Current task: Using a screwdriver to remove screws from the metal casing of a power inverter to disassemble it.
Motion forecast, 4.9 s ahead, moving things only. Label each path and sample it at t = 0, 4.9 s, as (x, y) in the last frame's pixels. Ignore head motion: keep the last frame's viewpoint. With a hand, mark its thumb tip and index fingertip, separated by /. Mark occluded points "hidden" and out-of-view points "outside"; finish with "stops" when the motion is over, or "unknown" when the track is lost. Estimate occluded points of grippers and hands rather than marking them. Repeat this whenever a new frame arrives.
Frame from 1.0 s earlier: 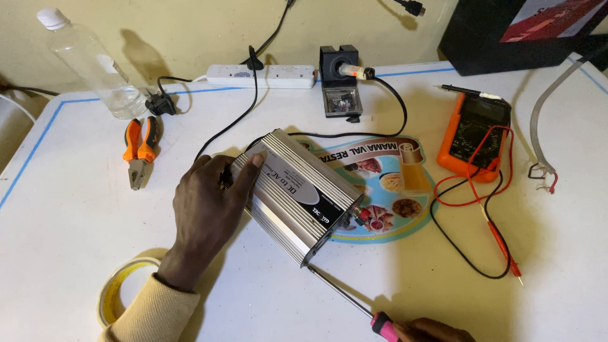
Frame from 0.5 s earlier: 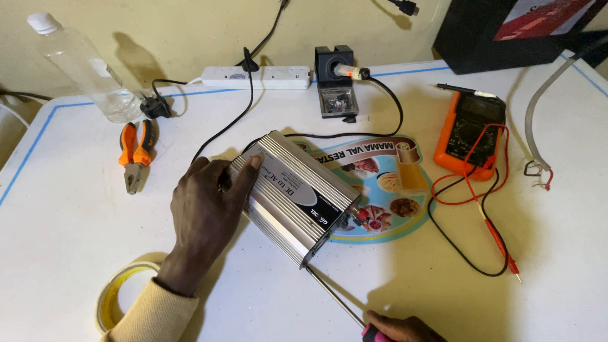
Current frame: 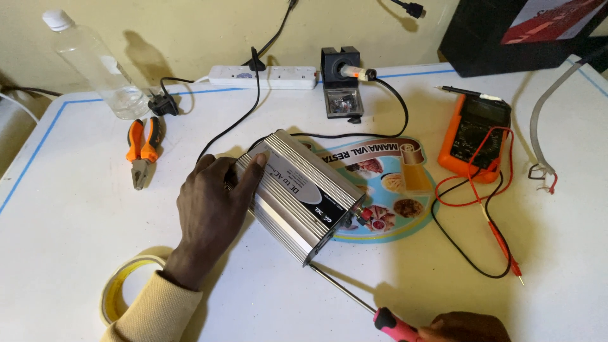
left hand: (260, 156)/(237, 186) (259, 168)/(240, 171)

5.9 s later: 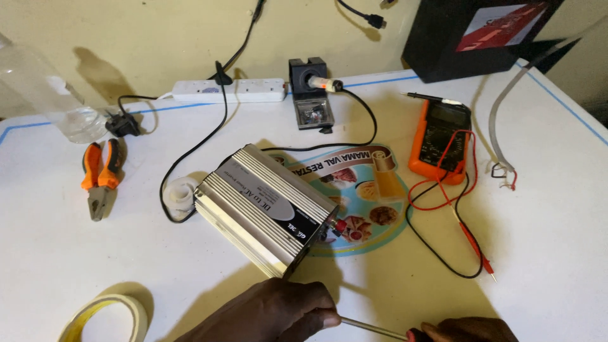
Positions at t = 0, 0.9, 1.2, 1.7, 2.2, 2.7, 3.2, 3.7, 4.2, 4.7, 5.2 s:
silver power inverter: (265, 209) (259, 215) (267, 219) (268, 218) (269, 220) (270, 223) (269, 223) (269, 225) (270, 227) (271, 229) (272, 232)
screwdriver with pink and black handle: (394, 334) (410, 269) (410, 270) (400, 271) (401, 278) (392, 282) (399, 283) (394, 291) (399, 287) (396, 291) (400, 292)
left hand: (337, 318)/(326, 325) (222, 171)/(209, 172) (263, 148)/(246, 163) (266, 153)/(252, 166) (266, 155)/(246, 175) (267, 158)/(252, 176) (268, 158)/(254, 171) (268, 160)/(252, 178) (270, 161)/(254, 179) (271, 161)/(252, 182) (273, 162)/(261, 178)
right hand: outside/(474, 316) (420, 286)/(419, 265) (420, 287)/(417, 265) (410, 287)/(398, 264) (421, 304)/(397, 255) (428, 326)/(444, 299) (424, 338)/(453, 297) outside/(445, 326) (446, 335)/(462, 307) outside/(442, 308) (452, 336)/(459, 304)

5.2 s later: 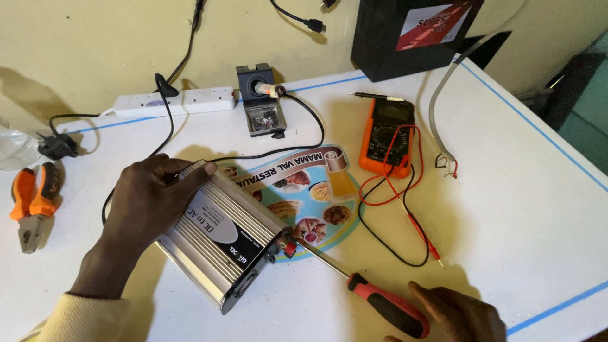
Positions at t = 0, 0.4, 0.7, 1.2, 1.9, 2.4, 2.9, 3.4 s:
screwdriver with pink and black handle: (354, 281) (342, 286) (347, 284) (346, 293) (352, 287) (356, 277) (358, 278) (351, 282)
left hand: (212, 165)/(203, 183) (208, 164)/(201, 177) (210, 163)/(202, 179) (203, 165)/(194, 167) (206, 163)/(190, 189) (208, 164)/(196, 182) (210, 162)/(198, 184) (212, 162)/(205, 178)
right hand: (404, 317)/(408, 286) (397, 332)/(394, 318) (409, 330)/(400, 303) (407, 320)/(398, 301) (403, 328)/(396, 322) (391, 317)/(396, 303) (418, 319)/(409, 299) (394, 314)/(407, 295)

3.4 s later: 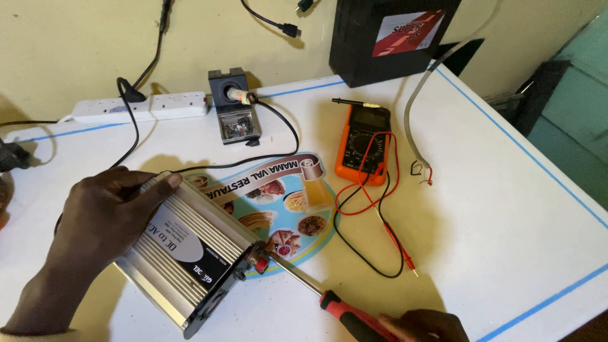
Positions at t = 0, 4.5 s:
silver power inverter: (185, 252) (146, 260)
screwdriver with pink and black handle: (328, 299) outside
left hand: (177, 179)/(170, 194) (184, 308)/(201, 294)
right hand: (373, 331)/(384, 312) (321, 320)/(317, 301)

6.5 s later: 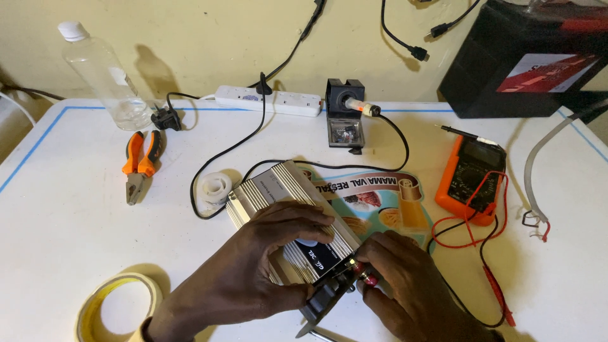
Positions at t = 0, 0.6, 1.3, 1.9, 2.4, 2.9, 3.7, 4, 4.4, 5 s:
silver power inverter: (293, 229) (297, 230) (303, 229) (303, 231) (302, 232) (293, 237) (298, 237) (284, 244) (271, 257) (265, 262)
screwdriver with pink and black handle: (323, 337) (323, 337) (323, 337) hidden hidden hidden (408, 230) (391, 254) (366, 282) (332, 310)
left hand: (320, 292)/(336, 243) (321, 292)/(337, 254) (344, 279)/(341, 251) (348, 273)/(339, 235) (301, 211)/(279, 167) (265, 195)/(251, 175) (257, 198)/(233, 202) (260, 197)/(237, 198) (269, 200)/(238, 199) (329, 271)/(260, 176)
right hand: (359, 289)/(358, 272) (360, 293)/(365, 275) (428, 222)/(430, 167) (393, 252)/(369, 243) unknown

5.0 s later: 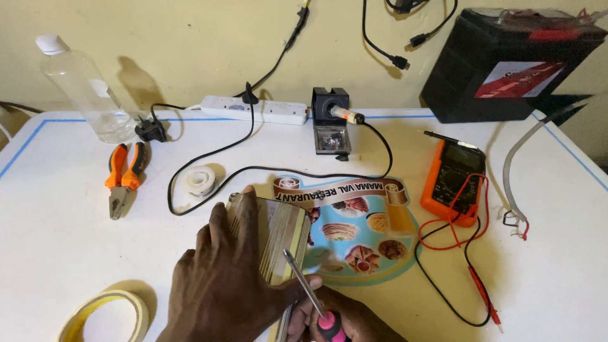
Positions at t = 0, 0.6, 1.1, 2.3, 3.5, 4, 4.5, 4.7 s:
silver power inverter: (255, 271) (256, 267) (253, 258) (259, 257) (255, 253) (256, 253) (259, 252) (270, 251)
screwdriver with pink and black handle: (323, 316) (416, 242) (407, 292) (410, 292) (414, 291) (402, 267) (413, 270) (411, 274)
left hand: (319, 277)/(247, 186) (254, 317)/(308, 202) (268, 248)/(254, 197) (273, 239)/(255, 204) (270, 235)/(258, 203) (272, 235)/(260, 202) (274, 233)/(263, 205) (292, 243)/(292, 210)
right hand: (324, 282)/(301, 325) (421, 265)/(408, 246) (413, 308)/(405, 287) (417, 310)/(412, 289) (414, 302)/(409, 284) (448, 259)/(428, 256) (444, 287)/(441, 255) (449, 255)/(427, 262)

